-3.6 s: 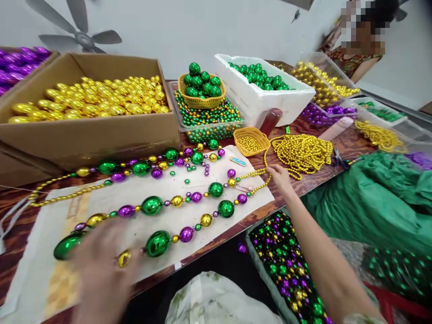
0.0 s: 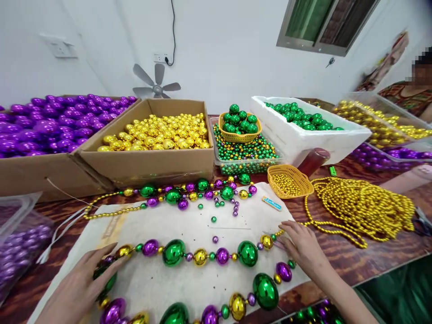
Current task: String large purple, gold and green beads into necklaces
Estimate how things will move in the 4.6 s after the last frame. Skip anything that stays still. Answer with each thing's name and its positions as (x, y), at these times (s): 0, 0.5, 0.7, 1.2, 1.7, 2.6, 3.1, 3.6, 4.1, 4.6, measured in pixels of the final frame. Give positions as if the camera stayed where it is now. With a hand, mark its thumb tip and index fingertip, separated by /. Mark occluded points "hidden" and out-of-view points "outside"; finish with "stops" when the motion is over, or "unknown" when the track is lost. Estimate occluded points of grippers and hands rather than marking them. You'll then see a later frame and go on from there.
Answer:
purple, gold and green bead necklace: (199, 283) (206, 289) (208, 291) (206, 285) (204, 265) (205, 259) (203, 259) (206, 264) stops
left hand: (120, 257)/(121, 244) (112, 281)/(112, 259) (118, 275)/(114, 254) (115, 275)/(113, 255) (116, 274)/(110, 253) (115, 287)/(108, 262) (142, 303)/(153, 281) (108, 313)/(112, 279) (101, 314)/(106, 288) (121, 320)/(134, 300)
right hand: (282, 235)/(278, 227) (280, 244)/(270, 231) unknown

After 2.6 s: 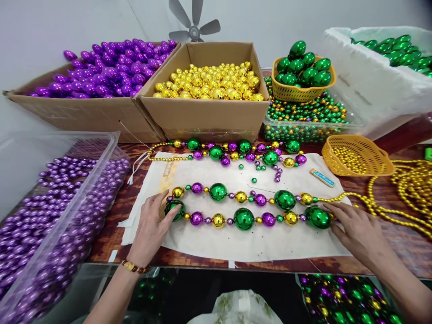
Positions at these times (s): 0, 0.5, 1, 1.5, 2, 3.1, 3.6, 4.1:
left hand: (177, 207)/(170, 190) (197, 223)/(204, 211) (175, 221)/(175, 202) (171, 221)/(172, 206) (183, 228)/(191, 219) (187, 227)/(192, 215) (189, 230)/(194, 223) (185, 234)/(186, 220)
right hand: (331, 218)/(323, 205) (325, 225)/(311, 207) (245, 229)/(237, 217) (248, 233)/(240, 217) (248, 233)/(241, 216) (255, 232)/(246, 214) stops

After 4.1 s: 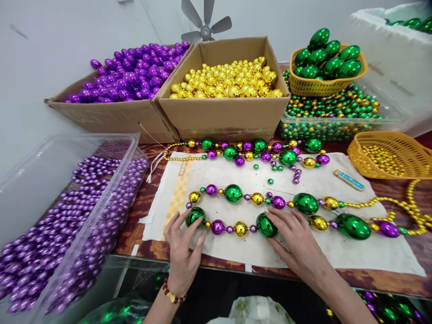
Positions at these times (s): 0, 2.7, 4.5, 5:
purple, gold and green bead necklace: (269, 212) (255, 207) (236, 112) (286, 204)
right hand: (273, 234)/(265, 215) (430, 226)/(424, 229) (258, 254)/(240, 232) (384, 225)/(369, 210)

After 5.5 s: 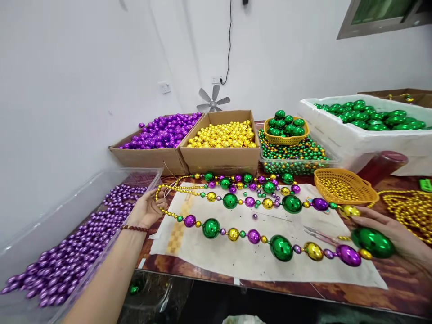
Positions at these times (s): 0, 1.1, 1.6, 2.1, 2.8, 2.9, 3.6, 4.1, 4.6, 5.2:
purple, gold and green bead necklace: (263, 221) (231, 216) (227, 215) (230, 219) (234, 219) (234, 218) (236, 216) (237, 216) stops
left hand: (160, 191)/(164, 188) (161, 208)/(166, 203) unknown
right hand: (350, 219)/(350, 207) (308, 203)/(307, 202) (302, 199)/(304, 201) (338, 235)/(337, 233) (335, 241)/(333, 236) (336, 243)/(334, 237) (335, 244)/(332, 237) (341, 248)/(336, 241) (339, 246)/(333, 238) (337, 247)/(330, 238)

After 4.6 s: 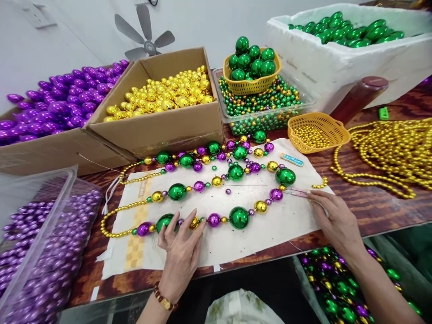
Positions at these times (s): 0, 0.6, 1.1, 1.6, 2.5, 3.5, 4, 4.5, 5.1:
purple, gold and green bead necklace: (204, 203) (205, 203) (207, 203) (209, 201) (210, 200) (208, 200) (207, 204) (201, 206) (195, 210)
pink thread snips: (298, 193) (298, 193) (298, 193) (298, 193) (298, 193) (298, 193) (300, 189) (296, 189) (316, 190)
left hand: (197, 237)/(207, 221) (212, 239)/(222, 221) (229, 236)/(239, 217) (251, 222)/(257, 208) (263, 206)/(261, 197) (260, 207)/(261, 198) (257, 206)/(260, 203) (257, 208)/(257, 206) (250, 207)/(250, 207)
right hand: (315, 203)/(308, 195) (312, 205)/(305, 197) (313, 204)/(306, 197) (315, 204)/(307, 197) (317, 202)/(309, 195) (308, 197)/(300, 192) (311, 193)/(304, 188) (303, 190)/(299, 189) (327, 196)/(324, 196)

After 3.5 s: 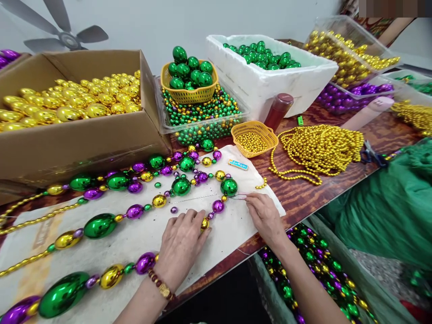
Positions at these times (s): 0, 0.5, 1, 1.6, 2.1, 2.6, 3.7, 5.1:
purple, gold and green bead necklace: (135, 237) (135, 241) (127, 247) (118, 254) (114, 254) (114, 254) (120, 249) (119, 251)
pink thread snips: (243, 197) (247, 196) (243, 196) (257, 195) (244, 202) (224, 228) (208, 233) (205, 236)
small lilac bead: (174, 210) (174, 210) (174, 210) (174, 210) (176, 213) (160, 181) (168, 181) hidden
left hand: (206, 226)/(207, 215) (203, 226)/(207, 221) (203, 227)/(205, 225) (195, 228)/(197, 227) (173, 217)/(177, 212) (160, 184)/(158, 185) (192, 228)/(195, 227) (192, 231)/(194, 230)
right hand: (250, 204)/(244, 200) (255, 199)/(249, 194) (248, 197)/(245, 196) (266, 200)/(264, 199) (245, 205)/(239, 205) (228, 232)/(222, 232) (204, 234)/(207, 240) (200, 238)/(202, 244)

